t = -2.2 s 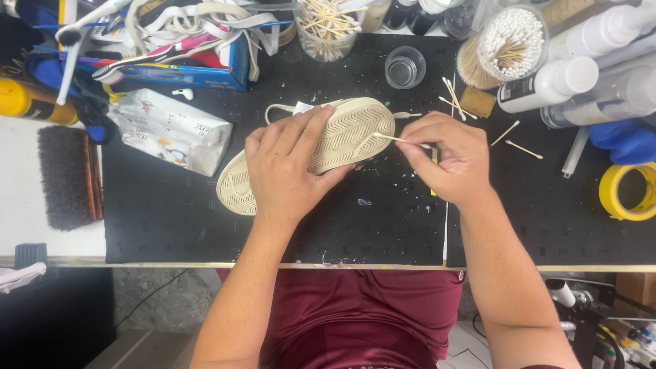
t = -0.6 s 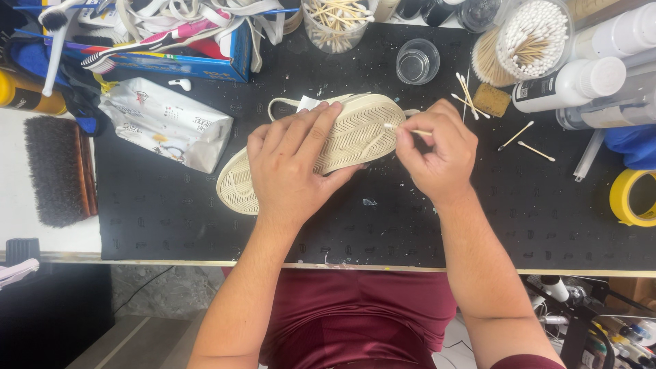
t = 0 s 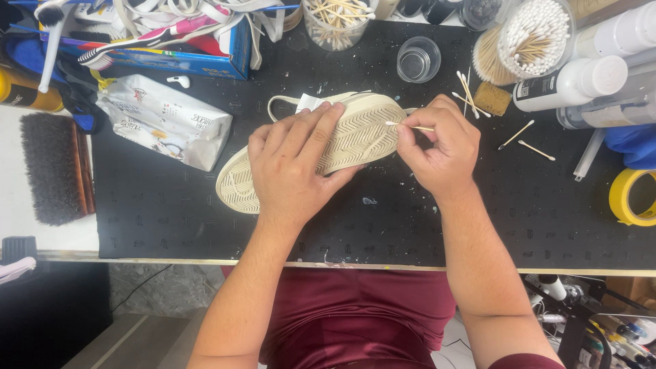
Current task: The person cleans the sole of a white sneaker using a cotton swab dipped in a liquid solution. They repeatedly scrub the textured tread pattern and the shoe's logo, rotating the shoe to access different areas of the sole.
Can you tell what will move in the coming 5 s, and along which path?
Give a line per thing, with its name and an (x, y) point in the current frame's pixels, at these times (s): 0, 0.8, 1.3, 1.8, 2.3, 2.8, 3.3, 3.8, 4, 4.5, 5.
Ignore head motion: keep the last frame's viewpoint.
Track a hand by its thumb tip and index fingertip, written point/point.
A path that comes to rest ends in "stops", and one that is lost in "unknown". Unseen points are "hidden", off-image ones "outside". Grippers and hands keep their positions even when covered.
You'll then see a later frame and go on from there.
white sneaker: (310, 152) (311, 150) (310, 152) (311, 152) (312, 152) (316, 151) (316, 151) (323, 160) (327, 166) (321, 168) (318, 164)
wooden cotton swab: (411, 126) (411, 132) (411, 136) (410, 137) (409, 140) (410, 141) (408, 132) (435, 113) (405, 117) (416, 132) (380, 172)
left hand: (362, 164)/(338, 103) (362, 165)/(339, 105) (361, 164)/(338, 106) (362, 164)/(339, 106) (361, 167)/(340, 104) (365, 167)/(343, 107) (364, 165)/(344, 107) (351, 196)/(363, 125) (336, 204)/(384, 154) (338, 195)/(262, 167) (310, 159)/(291, 117)
right hand: (401, 125)/(410, 122) (401, 129)/(409, 128) (400, 130)/(410, 130) (400, 132)/(408, 131) (398, 136)/(406, 134) (399, 139)/(409, 136) (397, 129)/(409, 129) (437, 111)/(439, 109) (406, 117)/(406, 115) (380, 145)/(383, 146) (374, 173)/(374, 171)

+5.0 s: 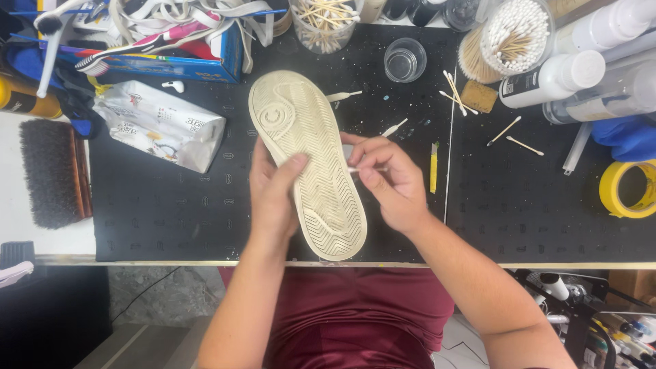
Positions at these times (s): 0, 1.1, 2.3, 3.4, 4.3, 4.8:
white sneaker: (310, 164) (367, 136) (310, 144) (311, 110) stops
wooden cotton swab: (369, 170) (429, 62) (433, 88) (388, 136) (369, 141) (368, 145)
left hand: (301, 159)/(283, 120) (374, 180)/(340, 86) (310, 119)/(296, 69) (279, 89)/(279, 53) (290, 102)/(278, 59) (294, 104)/(281, 60)
right hand: (364, 171)/(363, 169) (415, 58)/(425, 63) (428, 80)/(429, 85) (384, 133)/(384, 128) (357, 139)/(360, 134) (357, 138)/(359, 134)

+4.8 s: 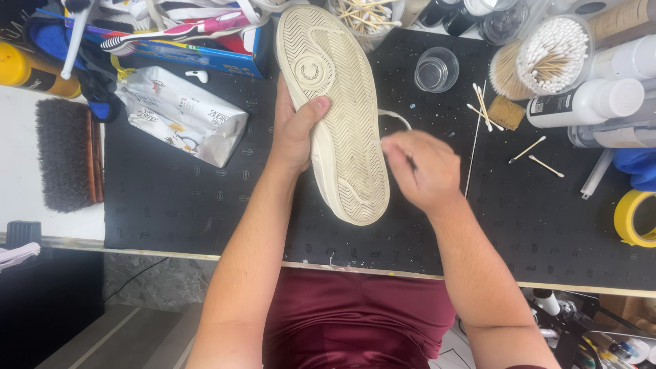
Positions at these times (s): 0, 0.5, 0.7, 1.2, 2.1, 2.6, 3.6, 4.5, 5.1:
right hand: (385, 143)/(388, 140) (383, 152)/(385, 147) (385, 144)/(387, 140) (378, 151)/(383, 147) (379, 141)/(383, 138) (380, 153)/(381, 147) (380, 163)/(382, 158) stops

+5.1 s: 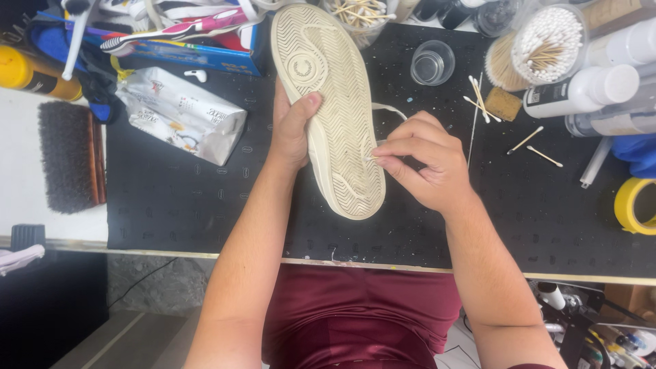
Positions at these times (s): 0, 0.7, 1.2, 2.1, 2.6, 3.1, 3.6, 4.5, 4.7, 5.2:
wooden cotton swab: (482, 109) (482, 109) (485, 105) (450, 66) (444, 75) (396, 138) (391, 148) (394, 152) (391, 143) (390, 148)
right hand: (375, 162)/(377, 151) (382, 18)/(397, 2) (471, 112)/(475, 103) (451, 69)/(452, 66) (441, 80)/(438, 75) (392, 136)/(392, 132) (386, 146)/(386, 138) (382, 155)/(383, 148) stops

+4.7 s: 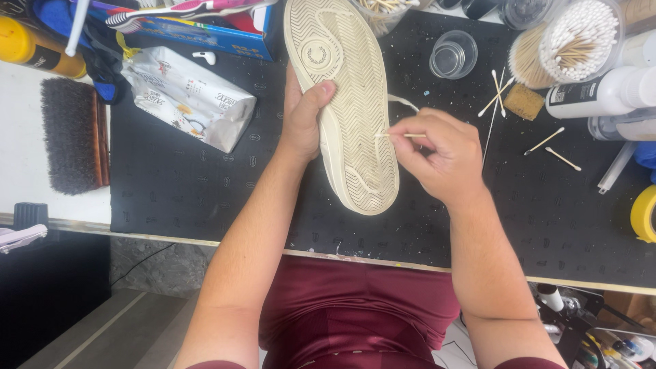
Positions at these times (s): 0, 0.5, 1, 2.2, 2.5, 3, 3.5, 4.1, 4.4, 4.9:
wooden cotton swab: (402, 135) (400, 141) (400, 133) (398, 155) (399, 159) (402, 174) (471, 60) (440, 126) (402, 154) (401, 156)
right hand: (392, 140)/(393, 134) (389, 144)/(394, 139) (389, 136)/(390, 126) (392, 157)/(390, 150) (395, 159)/(392, 153) (394, 167)/(391, 160) (461, 54)/(467, 57) (433, 129)/(429, 126) (393, 155)/(391, 147) (388, 155)/(391, 148)

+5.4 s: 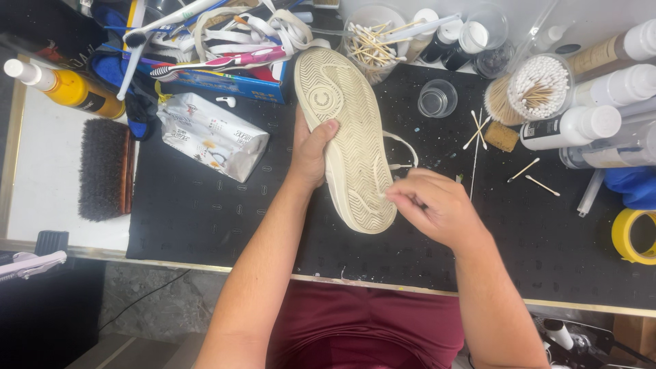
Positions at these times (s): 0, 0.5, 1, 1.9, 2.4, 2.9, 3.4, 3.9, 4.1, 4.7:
wooden cotton swab: (402, 197) (402, 191) (403, 195) (402, 197) (402, 208) (406, 197) (408, 213) (421, 192) (463, 129) (453, 106)
right hand: (391, 197)/(390, 190) (391, 193)/(394, 187) (393, 195)/(393, 190) (393, 199)/(394, 193) (394, 207)/(393, 201) (393, 199)/(396, 194) (395, 213)/(396, 207) (418, 193)/(410, 179) (453, 130)/(458, 126) (446, 107)/(455, 106)

